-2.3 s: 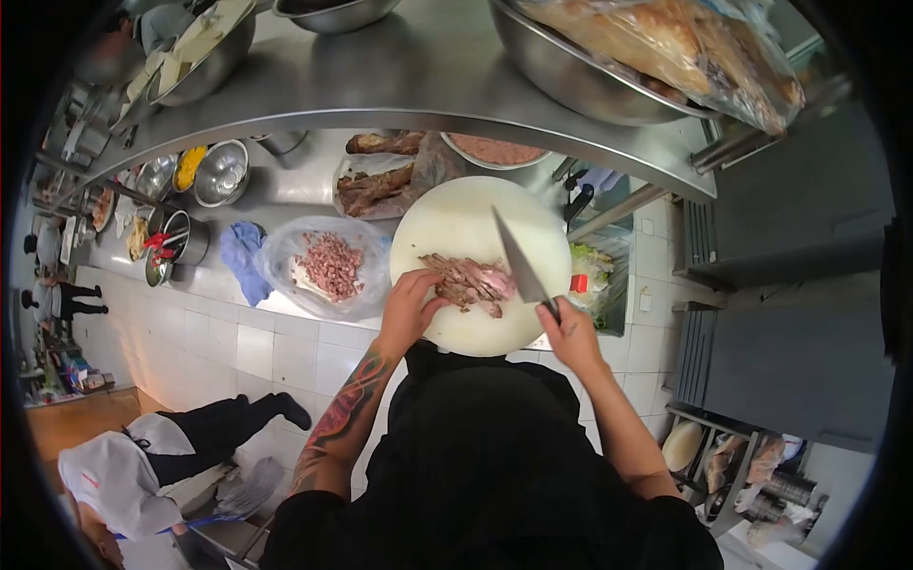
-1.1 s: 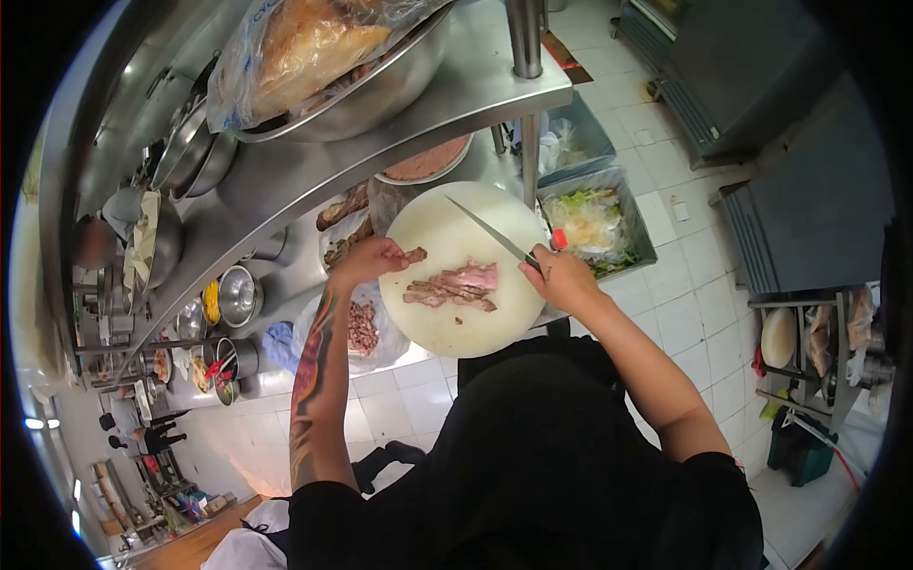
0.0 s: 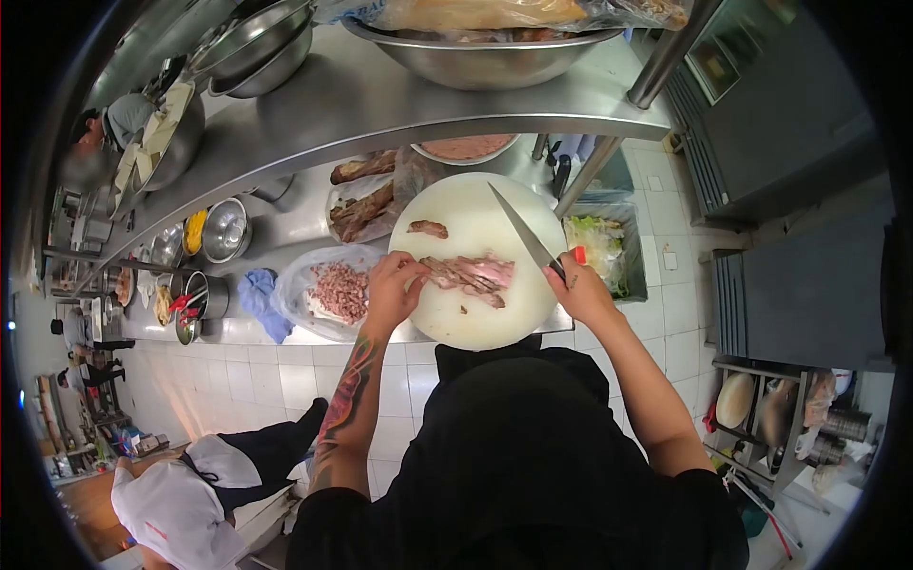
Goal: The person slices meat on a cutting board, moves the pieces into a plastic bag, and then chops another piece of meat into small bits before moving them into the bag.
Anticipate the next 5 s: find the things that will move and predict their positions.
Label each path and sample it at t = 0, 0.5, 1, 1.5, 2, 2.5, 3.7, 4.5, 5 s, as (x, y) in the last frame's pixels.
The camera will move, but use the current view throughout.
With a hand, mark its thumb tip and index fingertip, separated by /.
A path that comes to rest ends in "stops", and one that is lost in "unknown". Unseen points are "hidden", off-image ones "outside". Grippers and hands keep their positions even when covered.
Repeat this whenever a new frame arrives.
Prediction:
ragged thin meat strip: (438, 272) (436, 270) (425, 270) (413, 262) (413, 263) hidden (412, 259) stops
long pinkish-brown meat strips: hidden hidden hidden hidden hidden hidden (461, 285) (449, 303) (426, 299)
left hand: (420, 276)/(423, 267) (429, 271)/(423, 253) (414, 268)/(407, 262) (400, 254)/(397, 240) (415, 269)/(421, 248) (435, 271)/(446, 249) (453, 284)/(462, 275) (437, 302)/(441, 294) (486, 304)/(496, 297)

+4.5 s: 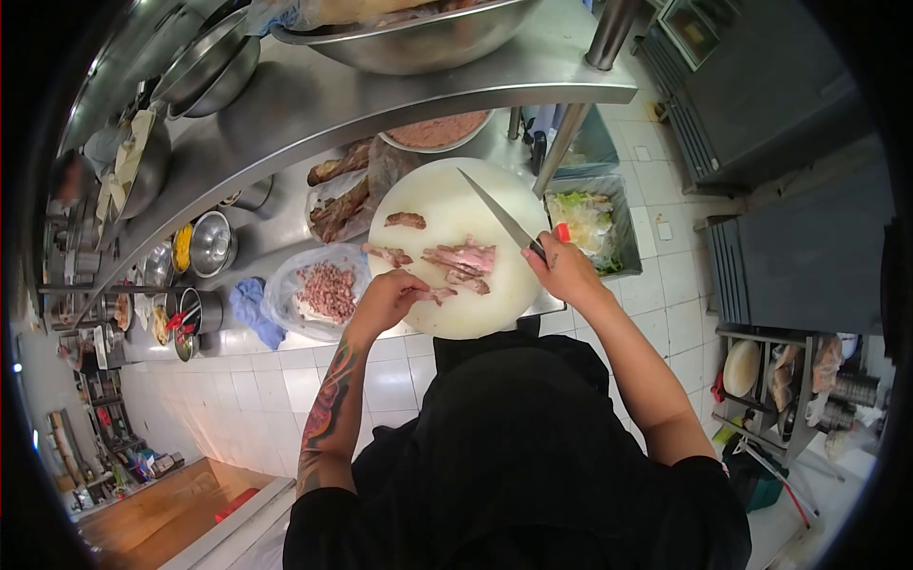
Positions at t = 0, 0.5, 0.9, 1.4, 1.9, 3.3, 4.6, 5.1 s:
long pinkish-brown meat strips: (432, 294) (408, 292) (422, 293) (428, 293) (432, 294) (426, 292) (384, 287) (384, 287)
left hand: (420, 293)/(424, 285) (470, 291)/(479, 283) (407, 288)/(405, 279) (424, 291)/(426, 278) (433, 268)/(433, 253) (417, 298)/(421, 278) (444, 268)/(448, 260) (451, 268)/(447, 257)

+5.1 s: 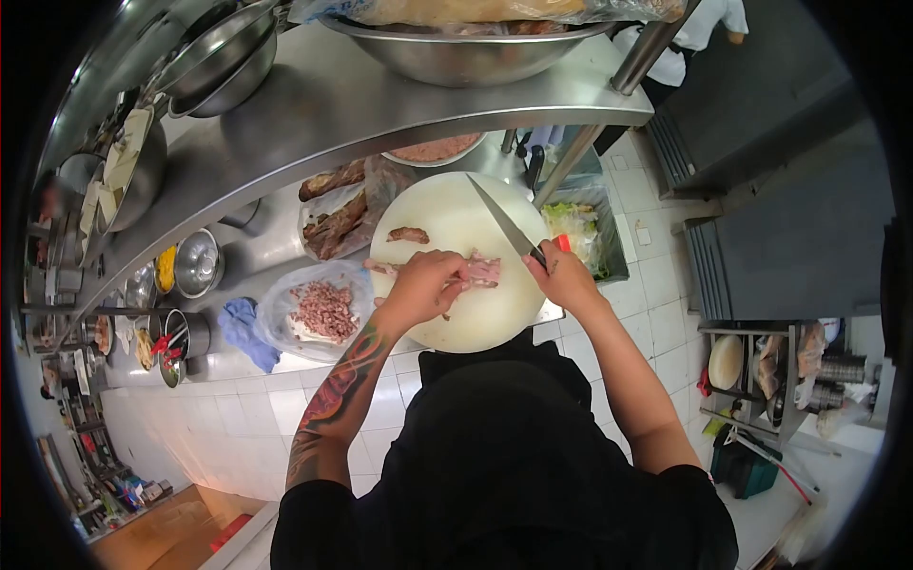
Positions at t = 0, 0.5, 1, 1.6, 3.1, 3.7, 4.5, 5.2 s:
chef's knife with black handle: (514, 231) (509, 232) (508, 231) (528, 239) (550, 245) stops
pink fatty meat slice: (476, 272) (465, 270) (471, 277) (477, 275) (461, 199) stops
left hand: (461, 282)/(458, 271) (457, 269)/(454, 261) (454, 284)/(465, 267) (465, 288)/(471, 273) (460, 195)/(462, 178) (461, 284)/(467, 274) (474, 287)/(479, 272) (485, 289)/(485, 272)
right hand: (526, 256)/(544, 257) (530, 254)/(542, 249) (530, 255)/(541, 249) (543, 260)/(555, 259) (563, 270)/(573, 272) stops

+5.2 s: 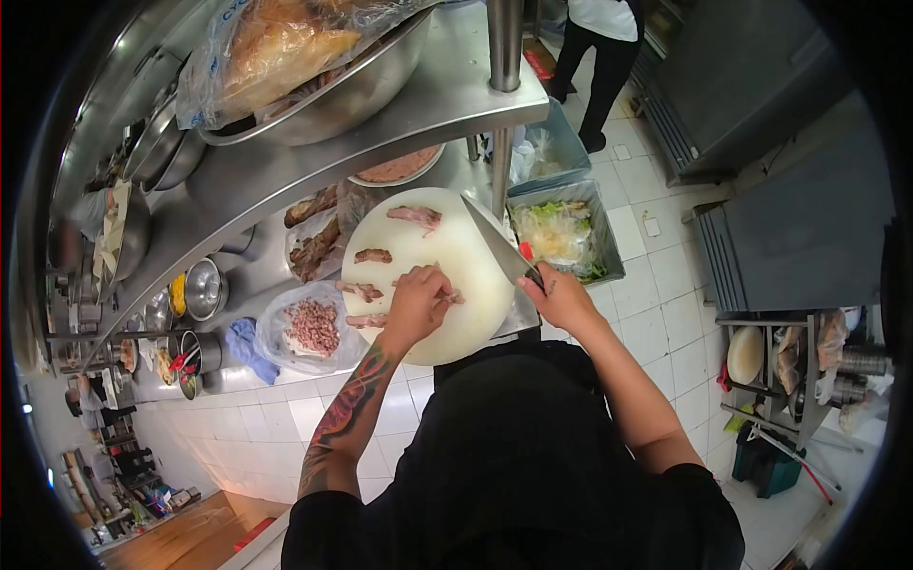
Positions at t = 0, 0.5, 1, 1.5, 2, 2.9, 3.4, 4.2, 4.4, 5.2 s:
chef's knife with black handle: (508, 254) (505, 253) (504, 254) (481, 288) (469, 313) (456, 309) (459, 310) (455, 304) (455, 301) (479, 294)
long pinkish-brown meat strips: (367, 321) (367, 321) (367, 321) (367, 321) (367, 321) (367, 321) (367, 321) (367, 321) (367, 321) (394, 326)
left hand: (447, 303)/(444, 287) (436, 273)/(434, 259) (440, 322)/(444, 301) (437, 317)/(439, 295) (444, 316)/(446, 310) (443, 316)/(442, 312) (441, 316)/(442, 313) (440, 318)/(439, 314) (442, 315)/(442, 311) (386, 325)/(391, 315)
right hand: (521, 278)/(536, 274) (521, 277)/(536, 274) (519, 277)/(535, 275) (509, 306)/(516, 289) (499, 328)/(517, 318) (484, 323)/(501, 311) (486, 325)/(505, 315) (480, 317)/(498, 308) (483, 324)/(502, 316) (503, 320)/(511, 309)

